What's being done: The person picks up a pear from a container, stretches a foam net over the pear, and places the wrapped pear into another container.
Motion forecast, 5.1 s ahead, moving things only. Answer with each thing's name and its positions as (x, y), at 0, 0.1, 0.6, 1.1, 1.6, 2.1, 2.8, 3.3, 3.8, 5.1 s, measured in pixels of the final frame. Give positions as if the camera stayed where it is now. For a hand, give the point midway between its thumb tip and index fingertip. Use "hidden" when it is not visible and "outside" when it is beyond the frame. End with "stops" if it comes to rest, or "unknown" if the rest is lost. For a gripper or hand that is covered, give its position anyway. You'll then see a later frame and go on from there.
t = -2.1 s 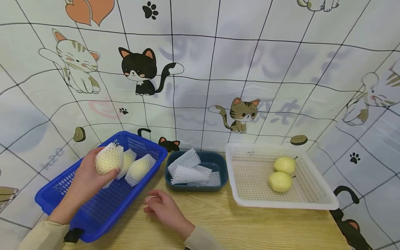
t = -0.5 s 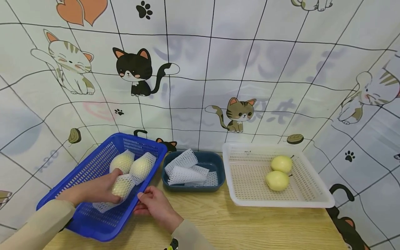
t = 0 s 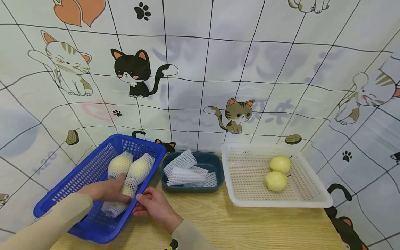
pear wrapped in white foam net: (125, 192) (124, 194) (120, 202) stops
left hand: (130, 187) (131, 187) (131, 192) (129, 186) (130, 162) (151, 163) (180, 178) (217, 189) (229, 186) (233, 186)
right hand: (139, 196) (139, 196) (139, 197) (139, 196) (142, 194) (164, 187) (209, 189) (255, 187) (275, 177) (272, 178)

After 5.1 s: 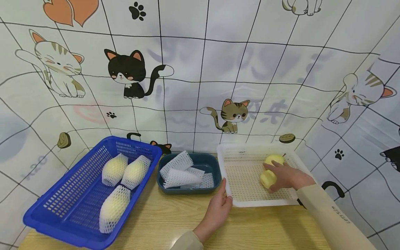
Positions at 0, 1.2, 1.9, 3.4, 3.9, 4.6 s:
yellow pear: (271, 179) (269, 180) (271, 163) (241, 209) (202, 221) (188, 224)
left hand: (230, 187) (230, 186) (230, 187) (184, 188) (167, 192) (160, 193)
right hand: (268, 177) (270, 185) (267, 166) (235, 210) (202, 228) (188, 229)

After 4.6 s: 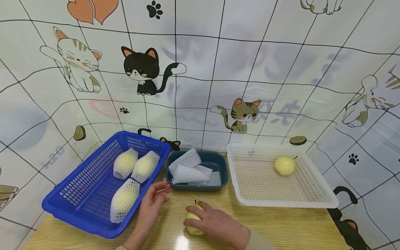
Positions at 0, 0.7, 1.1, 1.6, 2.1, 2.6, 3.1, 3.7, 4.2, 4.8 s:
yellow pear: (196, 220) (194, 228) stops
white foam net sleeve: (191, 174) (191, 174) (191, 174) (191, 174) (191, 174) (193, 174) (193, 171) (201, 177) (203, 187) (204, 189)
left hand: (169, 189) (170, 190) (172, 190) (176, 182) (181, 170) (180, 168) (183, 169) (198, 182) (203, 187) (204, 190)
right hand: (195, 225) (190, 235) (190, 234) (196, 229) (211, 217) (215, 210) (219, 196) (215, 186) (216, 188) (213, 190)

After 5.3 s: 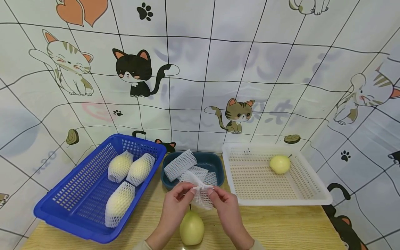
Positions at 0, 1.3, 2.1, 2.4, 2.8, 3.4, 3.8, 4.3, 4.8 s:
white foam net sleeve: (201, 194) (196, 198) (194, 197) (194, 198) (192, 199) (191, 195) (190, 193) (190, 197) (191, 200)
left hand: (198, 189) (187, 180) (186, 186) (185, 198) (183, 208) (184, 206) (184, 204) (184, 207) (182, 214)
right hand: (209, 188) (210, 188) (210, 192) (209, 204) (206, 209) (203, 207) (201, 205) (202, 209) (204, 213)

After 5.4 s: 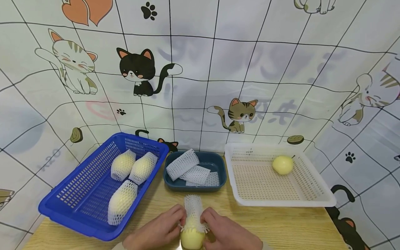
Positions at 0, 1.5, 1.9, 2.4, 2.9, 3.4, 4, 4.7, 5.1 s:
yellow pear: (193, 235) (192, 220) (194, 210) (195, 204) (193, 204) (193, 204) (191, 201) (191, 196) (196, 196)
white foam net sleeve: (194, 214) (192, 207) (194, 200) (194, 195) (192, 195) (193, 194) (191, 192) (192, 190) (197, 191)
left hand: (186, 226) (193, 219) (194, 213) (192, 208) (180, 192) (190, 194) (188, 192) (187, 188) (194, 190)
right hand: (203, 233) (199, 220) (200, 213) (201, 208) (199, 206) (203, 202) (205, 202) (204, 207) (212, 186)

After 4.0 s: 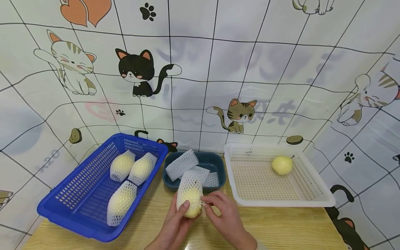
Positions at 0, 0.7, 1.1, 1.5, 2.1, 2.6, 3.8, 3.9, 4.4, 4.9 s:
yellow pear: (190, 201) (190, 196) (195, 196) (201, 197) (209, 195) (207, 196) (201, 193) (199, 194) (190, 193) (189, 193)
white foam net sleeve: (191, 192) (192, 191) (196, 192) (203, 193) (210, 192) (208, 192) (201, 192) (198, 193) (190, 195) (189, 196)
left hand: (188, 193) (186, 188) (193, 191) (197, 194) (199, 195) (197, 195) (189, 186) (190, 186) (182, 182) (184, 183)
right hand: (204, 203) (203, 208) (212, 186) (212, 187) (218, 185) (211, 187) (203, 188) (202, 189) (201, 199) (204, 205)

